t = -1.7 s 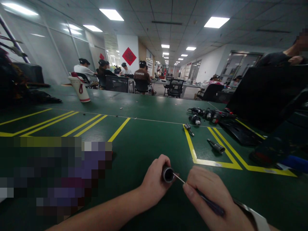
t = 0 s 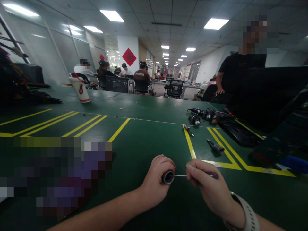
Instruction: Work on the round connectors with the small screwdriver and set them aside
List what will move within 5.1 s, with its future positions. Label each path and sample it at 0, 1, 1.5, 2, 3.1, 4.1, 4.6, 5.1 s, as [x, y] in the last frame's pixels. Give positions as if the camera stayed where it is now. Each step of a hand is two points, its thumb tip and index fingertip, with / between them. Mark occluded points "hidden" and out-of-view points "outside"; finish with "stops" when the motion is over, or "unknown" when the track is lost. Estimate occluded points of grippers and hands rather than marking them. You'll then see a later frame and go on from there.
small purple-handled screwdriver: [195, 176] [193, 174] [194, 175] [194, 173] [191, 174] [194, 181] [192, 174] [188, 174]
round metal connector: [168, 177] [167, 176] [168, 178] [167, 176] [166, 175] [166, 174] stops

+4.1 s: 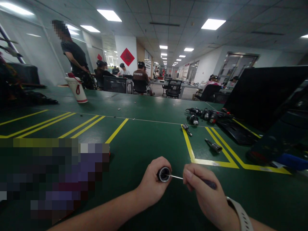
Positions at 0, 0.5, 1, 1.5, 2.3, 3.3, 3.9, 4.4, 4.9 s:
small purple-handled screwdriver: [192, 180] [190, 173] [186, 174] [194, 174] [193, 178] [193, 172] [213, 149] [220, 142] [220, 142]
round metal connector: [164, 174] [163, 173] [163, 172] [162, 171] [157, 165] [157, 158] [180, 151] [203, 142] [204, 145]
left hand: [171, 175]/[172, 176] [171, 174]/[170, 175] [170, 174]/[170, 175] [170, 173]/[170, 173] [169, 167]/[167, 164] [167, 160]/[163, 160] [186, 157]/[184, 148] [216, 153]/[214, 146] [226, 163]/[217, 149]
right hand: [184, 171]/[186, 187] [187, 164]/[189, 179] [185, 163]/[186, 177] [189, 163]/[191, 179] [190, 174]/[191, 189] [187, 171]/[188, 181] [209, 140]/[213, 138] [216, 142]/[218, 140] [217, 142]/[219, 139]

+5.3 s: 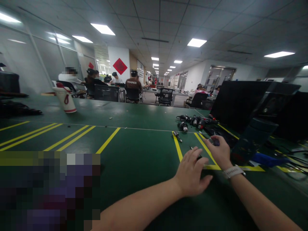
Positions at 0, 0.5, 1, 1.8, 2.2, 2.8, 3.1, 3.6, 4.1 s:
small purple-handled screwdriver: [212, 141] [172, 180] [178, 168] [183, 199] [178, 192] [178, 196] [180, 196] [178, 196] [178, 198]
round metal connector: [212, 141] [166, 187] [159, 183] [155, 185] [153, 183] [152, 182] [153, 184] [151, 182] [153, 184]
left hand: [212, 178]/[209, 161] [152, 190]/[164, 176] [156, 187]/[162, 185] [163, 187]/[159, 186] [162, 184]/[157, 186] stops
right hand: [204, 138]/[209, 138] [163, 197]/[163, 186] [183, 169]/[177, 175] [175, 190]/[178, 210] [175, 183]/[175, 202] [177, 188]/[175, 210] [176, 186]/[177, 210] [178, 188]/[177, 210] [177, 190]/[177, 213]

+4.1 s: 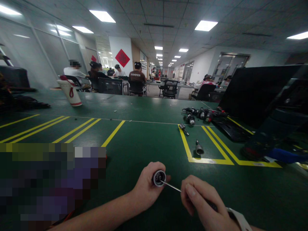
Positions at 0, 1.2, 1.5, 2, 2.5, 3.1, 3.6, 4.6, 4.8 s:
small purple-handled screwdriver: [188, 194] [194, 195] [192, 196] [192, 196] [192, 195] [188, 183] [193, 181] [189, 177] [189, 176]
round metal connector: [159, 178] [161, 180] [160, 179] [161, 181] [160, 178] [162, 180] [165, 187] [163, 185] [163, 182]
left hand: [168, 177]/[163, 180] [168, 179]/[165, 181] [169, 180]/[164, 182] [167, 180]/[165, 182] [170, 179]/[164, 181] [171, 185]/[167, 183] [170, 188]/[169, 189] [171, 186]/[168, 188] [171, 184]/[167, 184]
right hand: [187, 186]/[187, 209] [189, 186]/[193, 210] [189, 189]/[191, 210] [188, 188]/[189, 209] [186, 187]/[190, 208] [178, 187]/[173, 187] [182, 181]/[181, 192] [181, 172]/[180, 181] [183, 172]/[181, 180]

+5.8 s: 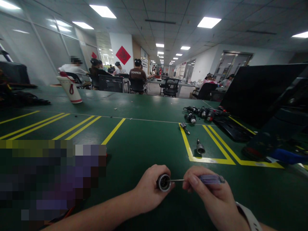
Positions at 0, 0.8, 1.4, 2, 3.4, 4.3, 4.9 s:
small purple-handled screwdriver: [197, 180] [181, 194] [224, 161] [224, 163] [167, 140] [177, 176] [176, 169]
round metal connector: [164, 182] [169, 188] [217, 152] [214, 153] [211, 151] stops
round metal connector: [185, 128] [185, 128] [185, 128] [185, 128] [157, 144] [148, 167] [149, 166]
left hand: [172, 186]/[169, 185] [171, 196]/[176, 174] [174, 187]/[177, 171] [174, 191]/[180, 178] [158, 154]/[158, 150] [162, 166]/[156, 169] [162, 167]/[156, 169]
right hand: [190, 178]/[186, 187] [177, 199]/[169, 202] [218, 157]/[215, 154] [217, 159]/[213, 155] [164, 145]/[161, 141] [167, 168]/[171, 189] [168, 158]/[170, 178]

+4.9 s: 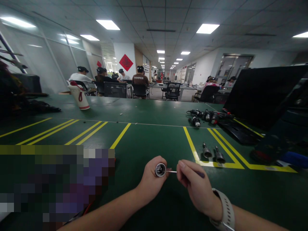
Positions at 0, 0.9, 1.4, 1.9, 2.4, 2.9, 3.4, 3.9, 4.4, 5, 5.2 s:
small purple-handled screwdriver: [185, 173] [185, 171] [189, 179] [188, 182] [189, 172] [188, 171] [190, 176] [187, 170] [187, 171] [189, 173] [189, 179]
right hand: [177, 162]/[180, 182] [180, 158]/[181, 177] [181, 168]/[186, 190] [178, 173]/[185, 194] [182, 161]/[187, 183] [179, 159]/[185, 180] [179, 164]/[187, 187] [183, 157]/[187, 178] [181, 157]/[186, 177] [182, 162]/[187, 186] [180, 169]/[186, 191]

